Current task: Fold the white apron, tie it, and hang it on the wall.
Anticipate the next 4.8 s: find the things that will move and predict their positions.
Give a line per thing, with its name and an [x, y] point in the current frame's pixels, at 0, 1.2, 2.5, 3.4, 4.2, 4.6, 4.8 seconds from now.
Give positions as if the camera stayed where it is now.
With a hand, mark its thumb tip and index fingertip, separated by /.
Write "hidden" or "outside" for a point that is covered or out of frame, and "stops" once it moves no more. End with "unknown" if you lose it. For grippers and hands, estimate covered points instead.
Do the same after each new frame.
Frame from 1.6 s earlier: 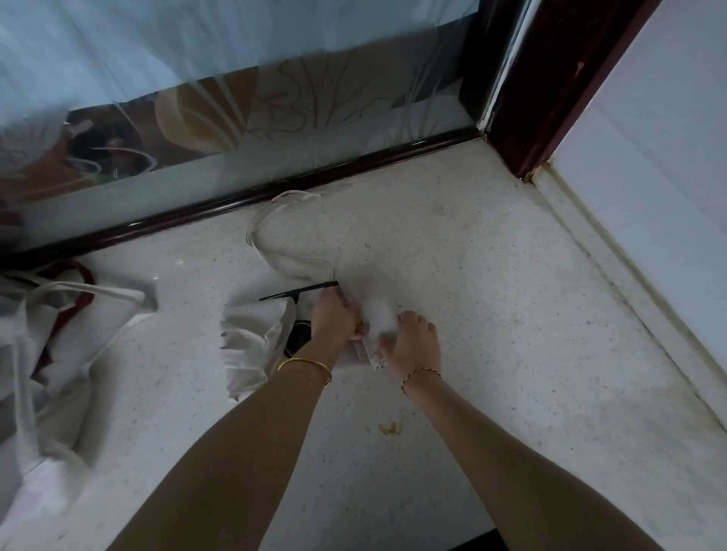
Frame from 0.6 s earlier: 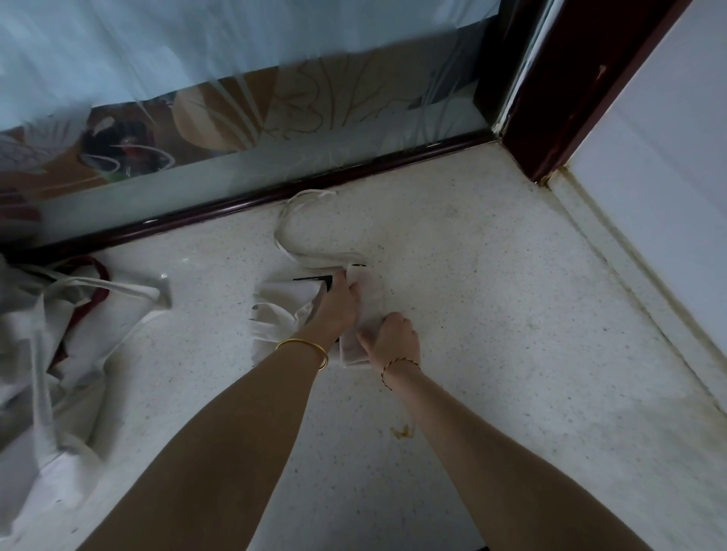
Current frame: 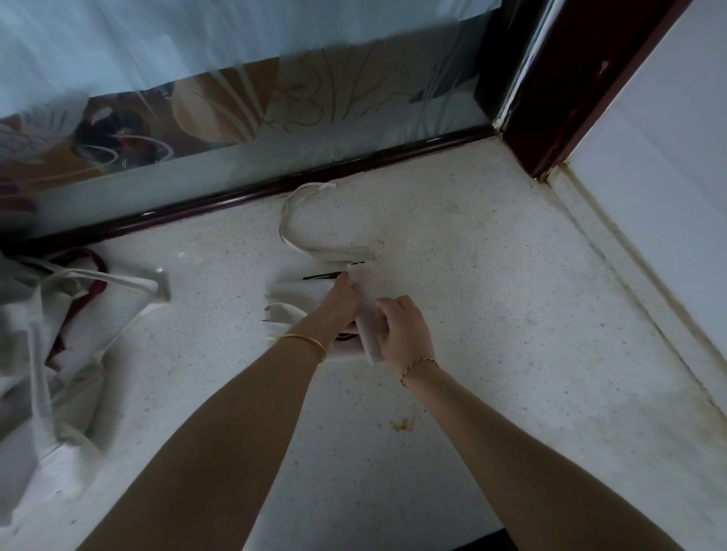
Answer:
white apron with black cutlery print: [329, 316] [323, 334] [364, 349] [367, 344] [373, 336] [372, 331] [373, 329]
left hand: [354, 284]/[351, 280] [275, 361]/[271, 340] [321, 312]/[365, 292] [326, 371]/[327, 377] [332, 342]/[324, 343] [334, 342]/[332, 323] [352, 394]/[359, 364]
right hand: [380, 315]/[376, 302] [354, 323]/[372, 274] [392, 383]/[384, 372] [381, 435]/[385, 419] [401, 383]/[403, 373] [375, 404]/[366, 386] [377, 376]/[370, 372]

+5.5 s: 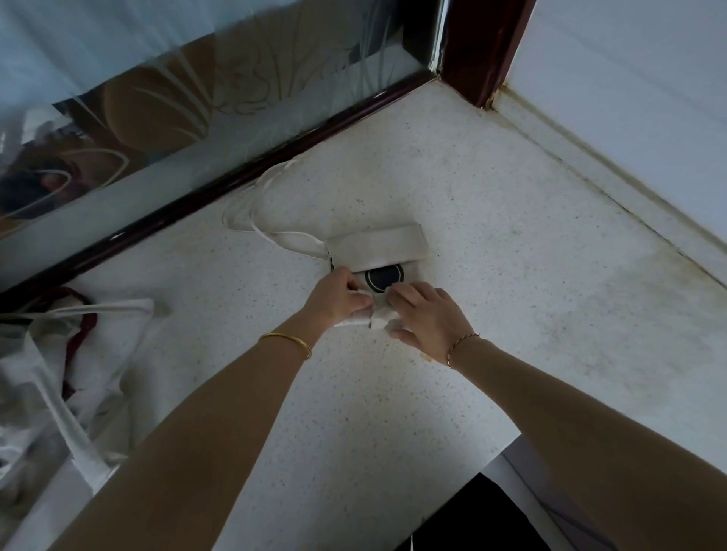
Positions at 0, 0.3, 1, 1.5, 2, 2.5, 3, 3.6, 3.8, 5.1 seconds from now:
white apron with black cutlery print: [377, 276] [376, 270] [385, 282] [378, 284] [379, 277] [375, 290] [379, 275] [368, 206] [404, 246] [364, 211]
left hand: [371, 296]/[357, 287] [375, 305]/[360, 290] [378, 286]/[366, 293] [371, 270]/[354, 256] [357, 269]/[342, 252] [365, 271]/[348, 260] [319, 222]/[316, 224] [341, 233]/[338, 241] [377, 235]/[368, 238] [346, 236]/[340, 225]
right hand: [397, 334]/[397, 306] [395, 304]/[397, 301] [405, 325]/[401, 293] [392, 270]/[399, 259] [395, 258]/[399, 244] [368, 287]/[381, 259] [369, 256]/[370, 259] [370, 187]/[366, 208] [364, 228]/[378, 233] [357, 179]/[379, 191]

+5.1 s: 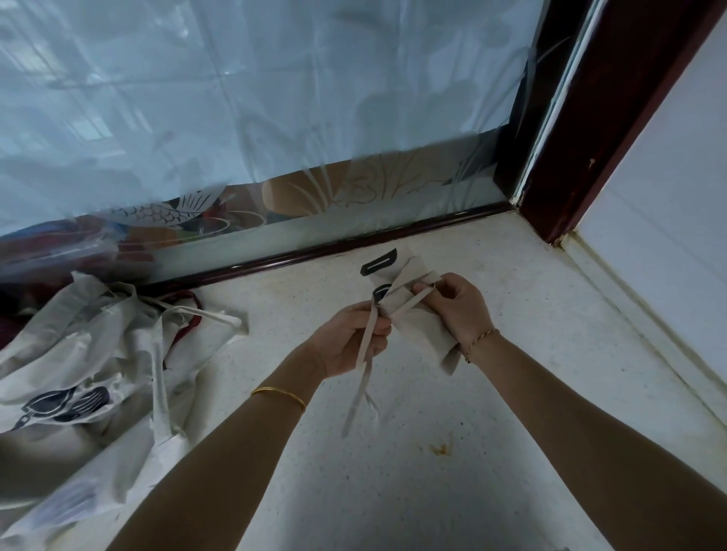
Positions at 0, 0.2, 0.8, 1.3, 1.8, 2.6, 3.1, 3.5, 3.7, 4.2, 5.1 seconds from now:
white apron with black cutlery print: [411, 309] [404, 310] [379, 301] [381, 300] [376, 290] [379, 270] [394, 326] [396, 383] [389, 395] [395, 403] [404, 401]
left hand: [392, 323]/[390, 314] [398, 311]/[395, 315] [373, 309]/[375, 319] [369, 304]/[376, 312] [362, 294]/[368, 299] [360, 294]/[362, 286] [361, 329]/[355, 320] [373, 391]/[370, 386] [375, 390]/[369, 396] [399, 384]/[394, 397] [400, 389]/[408, 379]
right hand: [414, 284]/[428, 297] [408, 284]/[424, 299] [380, 305]/[383, 311] [377, 324]/[373, 336] [398, 316]/[389, 328] [388, 337]/[380, 348] [423, 308]/[428, 319] [413, 355]/[423, 363] [388, 383]/[395, 375] [388, 383]/[391, 378] [398, 369]/[391, 373]

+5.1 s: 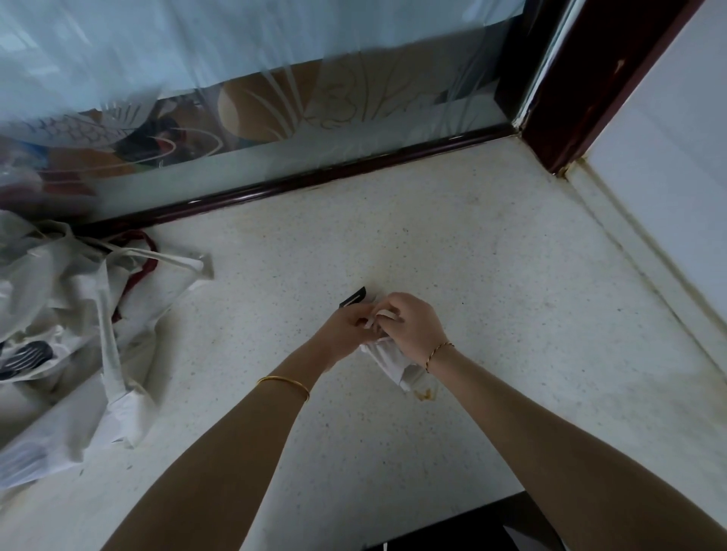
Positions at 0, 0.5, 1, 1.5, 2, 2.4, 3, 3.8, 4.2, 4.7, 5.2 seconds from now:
white apron with black cutlery print: [387, 348] [389, 346] [385, 347] [386, 348] [383, 348] [384, 347] [368, 350] [360, 349] [363, 352] stops
left hand: [382, 335]/[391, 325] [383, 315]/[371, 330] [379, 307]/[378, 325] [368, 310]/[382, 309] [381, 324]/[385, 318] [377, 324]/[384, 317] [367, 318]/[374, 316] [330, 341]/[316, 351] [352, 311]/[351, 326] [372, 329]/[369, 329] [366, 329]/[355, 328]
right hand: [381, 314]/[373, 319] [396, 303]/[378, 291] [375, 318]/[375, 314] [397, 308]/[389, 315] [392, 338]/[395, 339] [392, 335]/[394, 336] [380, 318]/[370, 316] [394, 320]/[403, 326] [387, 321]/[397, 328] [350, 320]/[361, 336] [372, 324]/[371, 328]

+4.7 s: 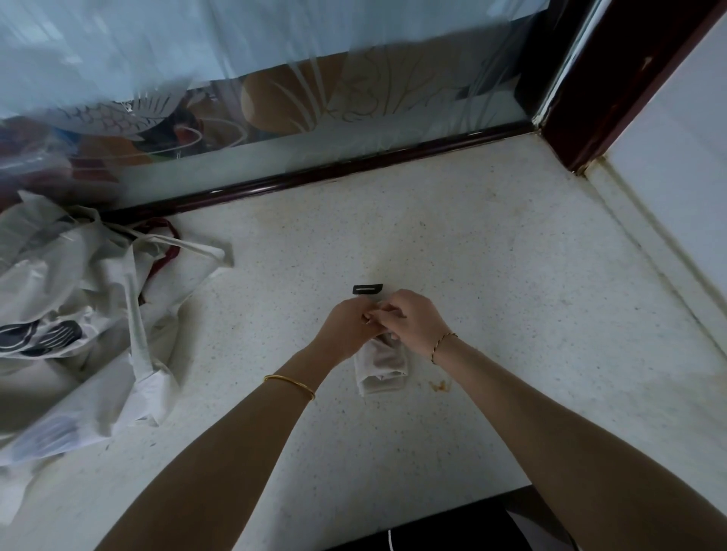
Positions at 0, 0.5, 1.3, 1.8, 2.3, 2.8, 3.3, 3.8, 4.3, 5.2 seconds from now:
white apron with black cutlery print: [379, 345] [379, 343] [390, 353] [391, 350] [387, 351] [381, 352] [385, 352] [389, 353] [455, 296] outside
left hand: [390, 319]/[386, 320] [383, 319]/[372, 318] [387, 334]/[381, 323] [385, 325]/[388, 319] [375, 322]/[387, 318] [382, 323]/[379, 322] [356, 330]/[351, 333] [381, 332]/[382, 319] [451, 270]/[442, 271] outside
right hand: [369, 309]/[379, 325] [390, 314]/[388, 318] [385, 327]/[379, 328] [399, 327]/[396, 335] [393, 323]/[385, 330] [390, 327]/[389, 327] [394, 336]/[401, 343] [402, 327]/[407, 339] [533, 276]/[508, 260] outside

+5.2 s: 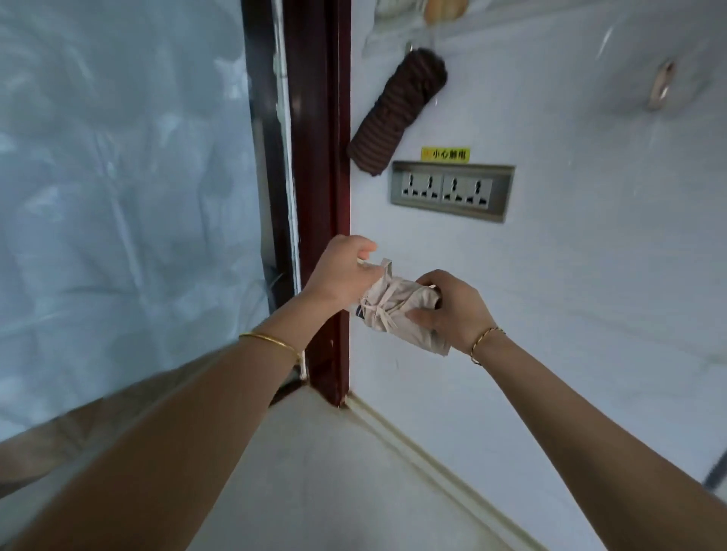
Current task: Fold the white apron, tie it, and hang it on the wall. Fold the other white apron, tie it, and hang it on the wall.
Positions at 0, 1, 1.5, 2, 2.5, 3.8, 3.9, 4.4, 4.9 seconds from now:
white apron with black cutlery print: [400, 309] [431, 161] [590, 137] outside [716, 107] [647, 172] [647, 172] hidden hidden
left hand: [376, 265]/[375, 244] [397, 125]/[404, 118] [544, 83]/[570, 83] [657, 66]/[698, 48] [645, 74]/[684, 62] [323, 306]/[340, 302] [255, 379]/[269, 377] outside outside
right hand: [411, 305]/[415, 286] [447, 143]/[465, 128] [643, 84]/[650, 108] outside outside [342, 294]/[336, 275] [267, 364]/[268, 347] outside outside

